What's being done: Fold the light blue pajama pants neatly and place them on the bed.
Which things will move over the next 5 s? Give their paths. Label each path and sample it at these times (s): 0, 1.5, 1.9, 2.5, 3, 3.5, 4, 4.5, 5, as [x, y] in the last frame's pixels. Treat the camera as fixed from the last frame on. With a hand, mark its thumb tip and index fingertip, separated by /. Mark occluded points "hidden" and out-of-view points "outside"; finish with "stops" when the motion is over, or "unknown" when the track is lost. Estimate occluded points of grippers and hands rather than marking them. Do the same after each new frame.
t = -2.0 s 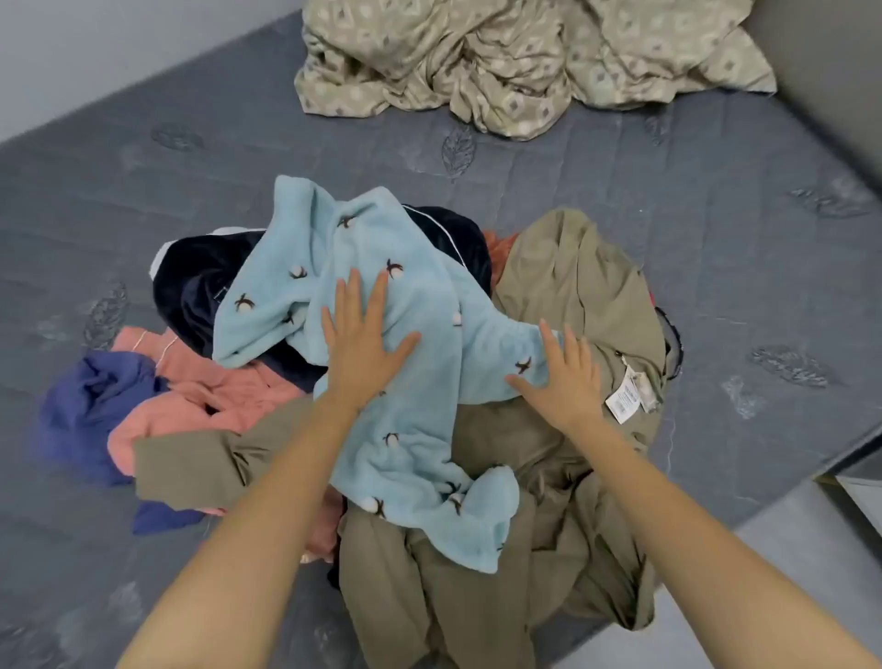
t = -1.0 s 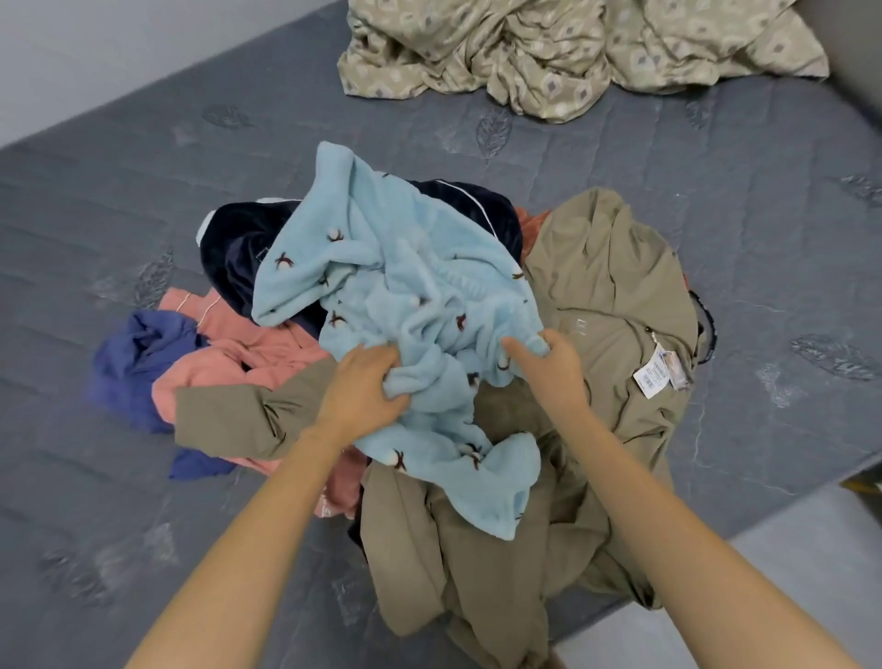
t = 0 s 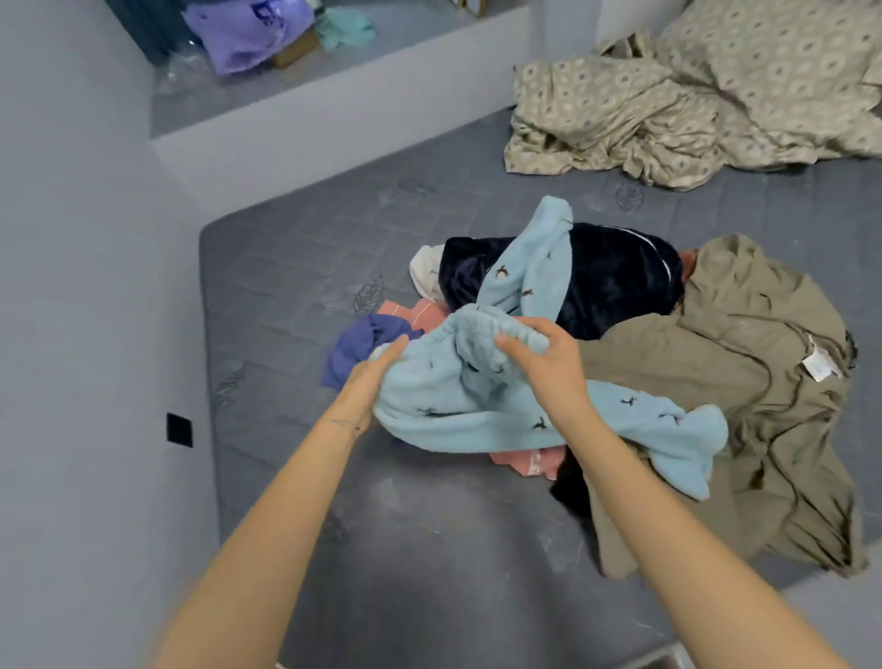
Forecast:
light blue pajama pants: [475, 386] [227, 293] [294, 331] [372, 387] [395, 377] [412, 428] [403, 389] [188, 441] [336, 481]
left hand: [406, 344]/[415, 351] outside [64, 170]/[6, 154] [275, 153]/[275, 99] [253, 101]/[290, 120] [378, 95]/[353, 114] [328, 356]/[352, 326] outside [262, 320]/[240, 353]
right hand: [498, 335]/[505, 326] outside [326, 115]/[324, 113] [302, 117]/[367, 107] [403, 16]/[387, 16] [354, 201]/[409, 159] unknown

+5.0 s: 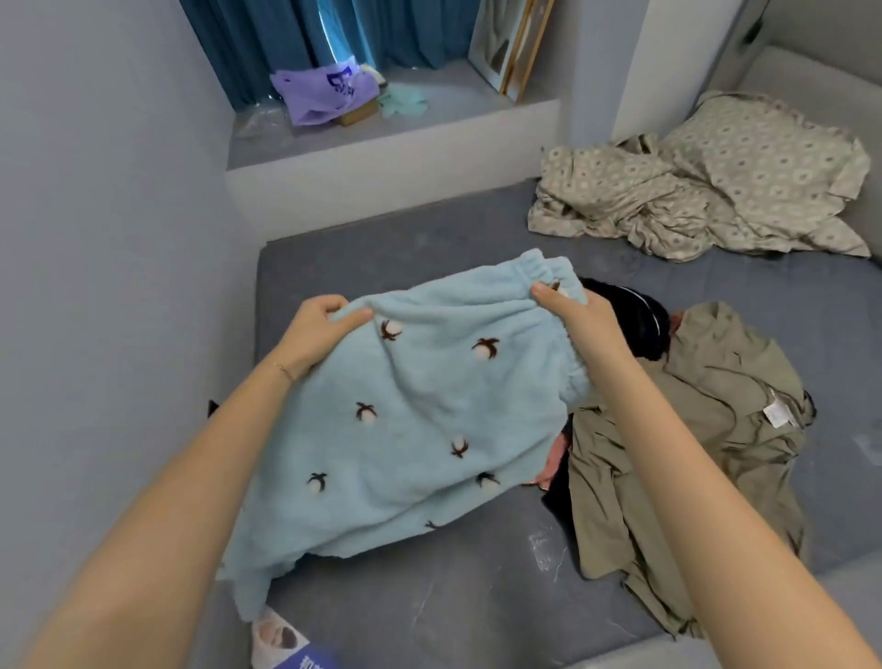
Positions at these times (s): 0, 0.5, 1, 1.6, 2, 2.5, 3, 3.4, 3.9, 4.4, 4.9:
light blue pajama pants: [400, 428] [479, 454] [531, 431] [526, 443] [526, 443] [526, 443] [500, 451] [498, 444] [497, 438] [509, 432] [506, 411]
left hand: [372, 309]/[352, 330] [493, 372]/[481, 382] [556, 347]/[546, 356] [533, 368]/[523, 351] [437, 437]/[424, 416] [351, 503]/[334, 481] [327, 481]/[320, 505] [338, 464]/[321, 453] [314, 430]/[308, 422] [332, 460]/[327, 457] [352, 334]/[352, 336]
right hand: [533, 284]/[531, 290] [578, 370]/[584, 381] [648, 352]/[658, 367] [578, 381]/[590, 356] [478, 439]/[484, 410] [401, 487]/[410, 453] [402, 453]/[421, 462] [405, 421]/[421, 432] [416, 457]/[435, 434] [448, 438]/[445, 431] [490, 337]/[486, 332]

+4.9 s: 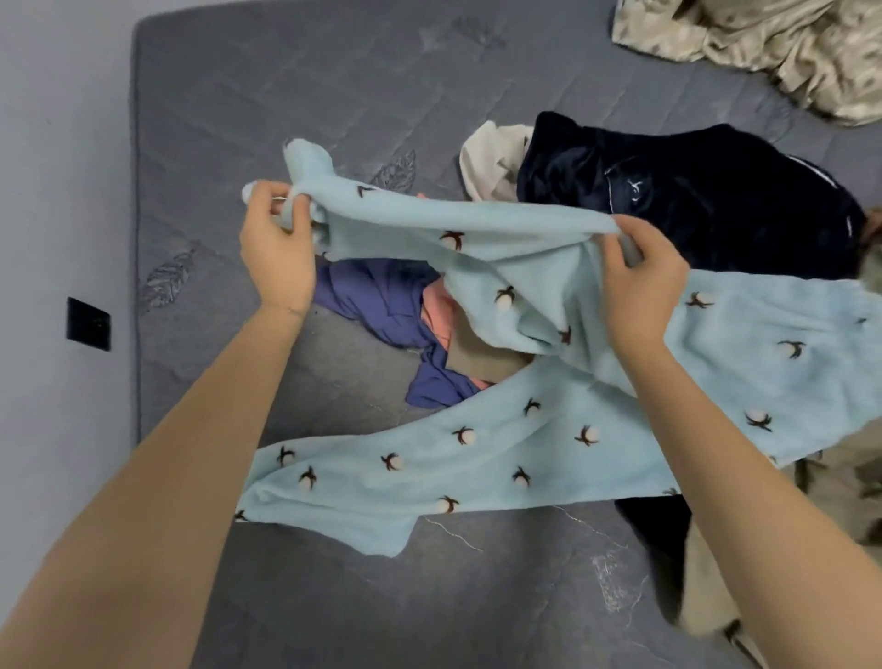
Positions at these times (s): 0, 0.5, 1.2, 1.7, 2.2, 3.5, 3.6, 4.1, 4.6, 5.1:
light blue pajama pants: [593, 372] [593, 390] [605, 397] [588, 403] [590, 406] [581, 404] [575, 405] [563, 405] [567, 400] [572, 400]
left hand: [299, 199]/[299, 204] [385, 276]/[378, 266] [327, 485]/[281, 457] [297, 493]/[275, 478] [252, 493]/[240, 493] [226, 531]/[222, 513] [237, 507]/[212, 495] [222, 506]/[199, 504] [283, 423]/[278, 405] [316, 429]/[303, 391]
right hand: [614, 233]/[602, 220] [575, 293]/[563, 278] [476, 518]/[487, 452] [479, 494]/[484, 488] [506, 468]/[514, 473] [491, 522]/[498, 514] [476, 519]/[484, 505] [450, 523]/[443, 516] [438, 535]/[445, 539] [428, 493]/[438, 451]

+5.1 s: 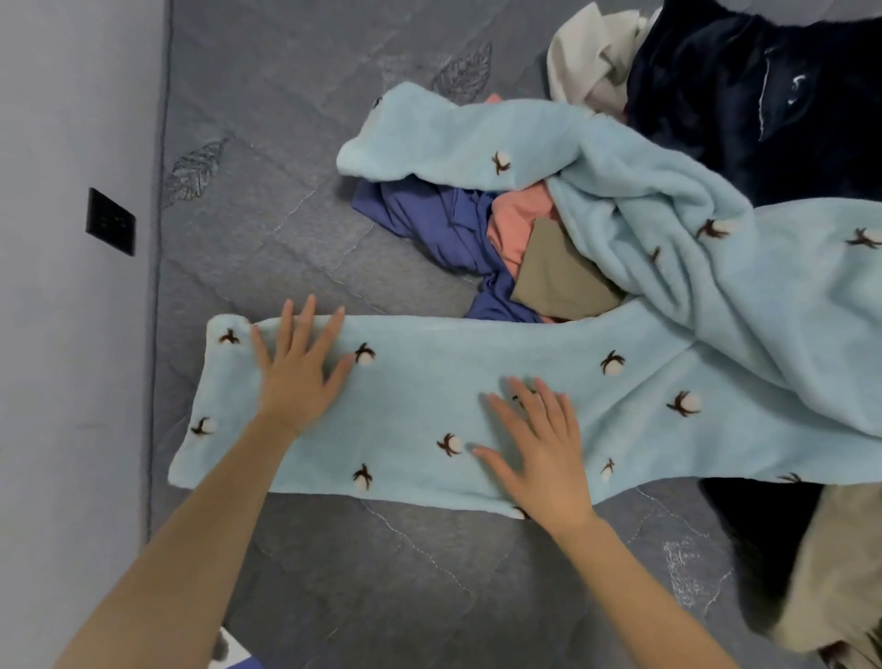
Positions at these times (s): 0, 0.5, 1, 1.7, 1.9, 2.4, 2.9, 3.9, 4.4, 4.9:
light blue pajama pants: [668, 352] [668, 352] [662, 354] [642, 364] [629, 365] [622, 389] [619, 388] [619, 388] [624, 374] [638, 373]
left hand: [351, 353]/[338, 309] [395, 240]/[394, 204] [373, 148]/[364, 156] [163, 367]/[140, 346] [214, 417]/[178, 402] [223, 445]/[179, 414] [333, 396]/[307, 353] outside outside outside
right hand: [477, 441]/[492, 394] [538, 301]/[528, 269] [667, 179]/[665, 168] [533, 424]/[527, 414] [543, 438]/[533, 427] [527, 462]/[523, 456] [466, 445]/[478, 394] outside outside outside

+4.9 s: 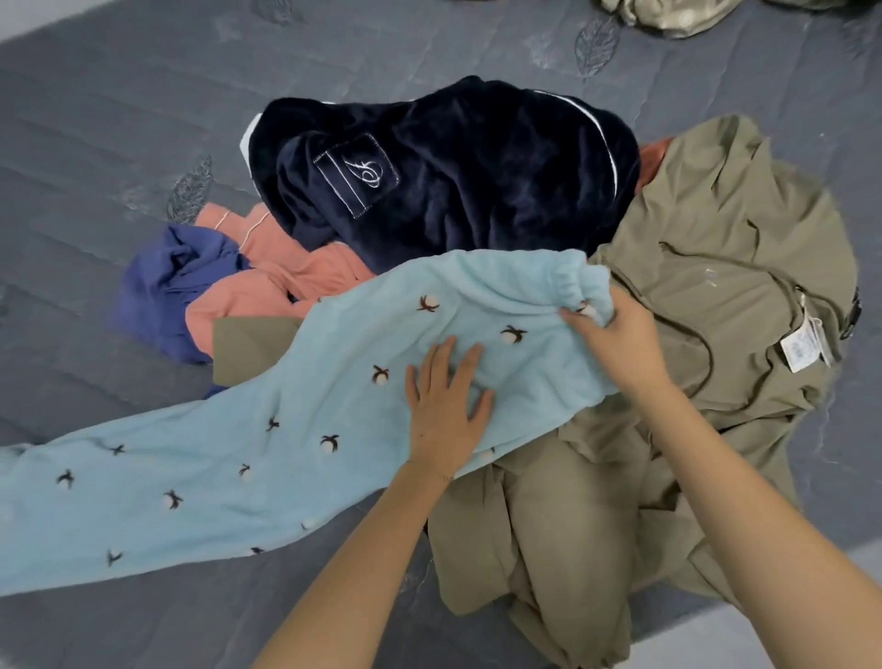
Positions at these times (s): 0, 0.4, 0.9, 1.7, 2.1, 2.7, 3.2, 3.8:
light blue pajama pants: [317, 421] [401, 399] [391, 413] [309, 411] [304, 412] [277, 421] [250, 438] [240, 452]
left hand: [489, 389]/[475, 349] [529, 393]/[520, 332] [349, 416]/[322, 374] [128, 456]/[157, 447] [191, 455]/[173, 453] [83, 467]/[85, 450] [129, 502]/[95, 476] [120, 526]/[85, 476]
right hand: [566, 305]/[576, 309] [780, 264]/[792, 257] [492, 316]/[511, 341] [165, 475]/[192, 430] [171, 468]/[189, 432] [221, 436]/[259, 387] [279, 425]/[300, 416] [280, 434]/[319, 404]

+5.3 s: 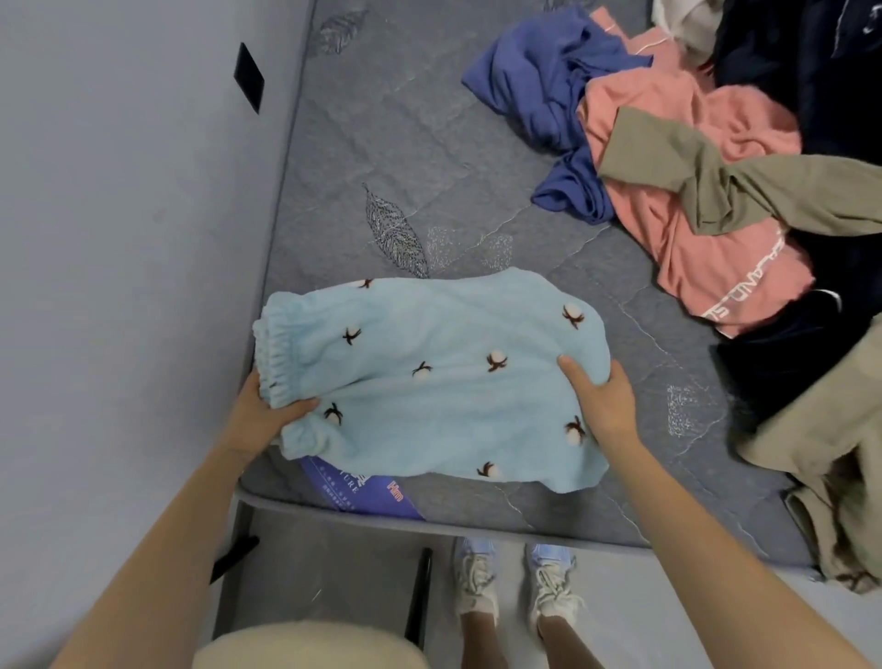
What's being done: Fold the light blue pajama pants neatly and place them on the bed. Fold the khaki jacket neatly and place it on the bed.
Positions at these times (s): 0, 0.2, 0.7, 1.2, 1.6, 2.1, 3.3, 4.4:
khaki jacket: [834, 414] [834, 414] [834, 414] [834, 414] [834, 414] [834, 414] [843, 367] outside
left hand: [317, 404]/[307, 371] [321, 400]/[296, 364] [370, 385]/[355, 340] [516, 328]/[494, 275] [756, 247]/[704, 198] outside outside unknown
right hand: [563, 356]/[581, 354] [554, 356]/[600, 335] [501, 383]/[530, 334] [591, 314]/[629, 259] [856, 256]/outside outside outside unknown

